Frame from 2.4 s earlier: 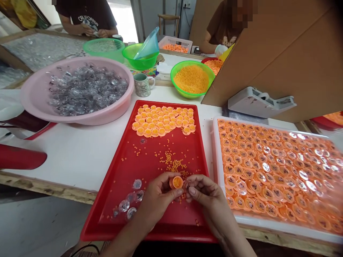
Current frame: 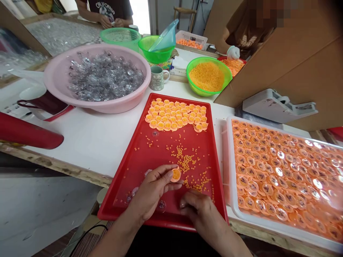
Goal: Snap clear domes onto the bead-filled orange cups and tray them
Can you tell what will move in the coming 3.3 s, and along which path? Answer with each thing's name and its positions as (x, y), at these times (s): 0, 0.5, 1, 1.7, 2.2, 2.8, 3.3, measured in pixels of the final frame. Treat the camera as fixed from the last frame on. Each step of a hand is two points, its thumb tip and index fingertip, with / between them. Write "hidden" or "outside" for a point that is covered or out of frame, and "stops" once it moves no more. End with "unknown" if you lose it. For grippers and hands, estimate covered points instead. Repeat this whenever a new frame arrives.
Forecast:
bead-filled orange cup: (175, 175) (183, 178) (191, 181) (196, 184) (198, 184) (197, 182) (193, 179)
clear plastic dome: (183, 204) (187, 195) (192, 185) (196, 187) (199, 189) (200, 186) (195, 183)
left hand: (176, 170)/(178, 165) (194, 179)/(200, 179) (194, 186)/(196, 176) (198, 191)/(200, 184) (199, 193)/(201, 183) (202, 193)/(198, 180) (197, 188)/(195, 180)
right hand: (188, 206)/(182, 213) (196, 185)/(187, 189) (196, 186)/(197, 184) (206, 196)/(203, 193) (207, 198)/(205, 195) (202, 190)/(205, 191) (198, 188)/(199, 184)

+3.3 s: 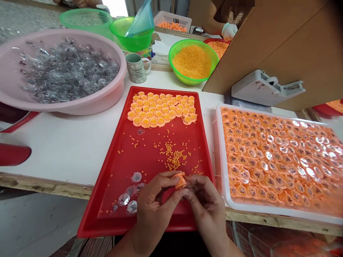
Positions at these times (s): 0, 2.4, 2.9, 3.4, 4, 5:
bead-filled orange cup: (180, 181) (190, 172) hidden hidden hidden hidden
bead-filled orange cup: (137, 121) (137, 121) (137, 121) (137, 121) (136, 128) (136, 181)
clear plastic dome: (140, 131) (140, 131) (140, 131) (140, 131) (140, 131) (154, 152)
right hand: (186, 189)/(186, 185) (190, 182)/(195, 176) unknown

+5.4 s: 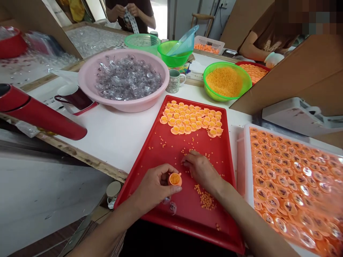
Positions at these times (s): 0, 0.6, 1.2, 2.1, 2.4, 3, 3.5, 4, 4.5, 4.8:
bead-filled orange cup: (175, 180) (196, 189) (204, 187) (219, 209) (221, 219) (229, 236) (227, 237) (233, 231) (265, 254) (251, 240)
clear plastic dome: (185, 163) (202, 177) (232, 201) (225, 216) (228, 233) outside outside (241, 249) outside outside
left hand: (180, 187)/(178, 178) (200, 195)/(199, 189) (213, 193)/(209, 179) (219, 210)/(222, 200) (224, 231)/(228, 226) (227, 243)/(223, 221) (228, 244)/(229, 233) (232, 232)/(231, 213) (253, 256)/(279, 254) (242, 245)/(264, 240)
right hand: (188, 162)/(185, 165) (228, 209)/(212, 187) (227, 201)/(224, 196) (221, 209)/(221, 204) (223, 223)/(224, 224) (235, 244)/(240, 233) (230, 245)/(231, 241) (247, 246)/(236, 228) outside (259, 251)/outside

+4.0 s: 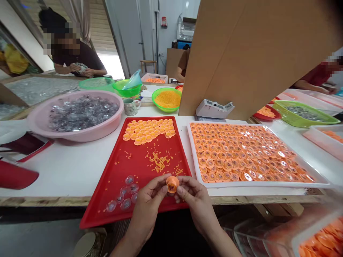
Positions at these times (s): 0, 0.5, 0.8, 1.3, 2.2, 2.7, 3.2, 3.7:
bead-filled orange cup: (172, 184) (183, 183) (181, 183) (170, 184) (165, 178) (164, 176) (163, 180) (166, 180)
clear plastic dome: (171, 188) (183, 187) (181, 187) (173, 185) (180, 177) (178, 177) (168, 181) hidden
left hand: (170, 184)/(172, 176) (181, 190)/(184, 176) (179, 191)/(184, 177) (170, 187)/(171, 178) (164, 172)/(168, 171) (161, 173)/(166, 169) (162, 174)/(166, 173) (167, 186)/(171, 173)
right hand: (177, 186)/(175, 183) (190, 190)/(189, 189) (187, 188)/(188, 187) (175, 187)/(178, 190) (179, 180)/(183, 184) (179, 177)/(180, 172) (169, 179)/(169, 177) (172, 182)/(169, 183)

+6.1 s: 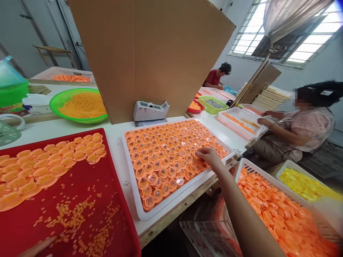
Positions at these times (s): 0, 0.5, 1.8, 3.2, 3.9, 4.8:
right hand: (197, 147)/(199, 150) (93, 244)/(86, 241) outside outside outside (199, 152)/(201, 153)

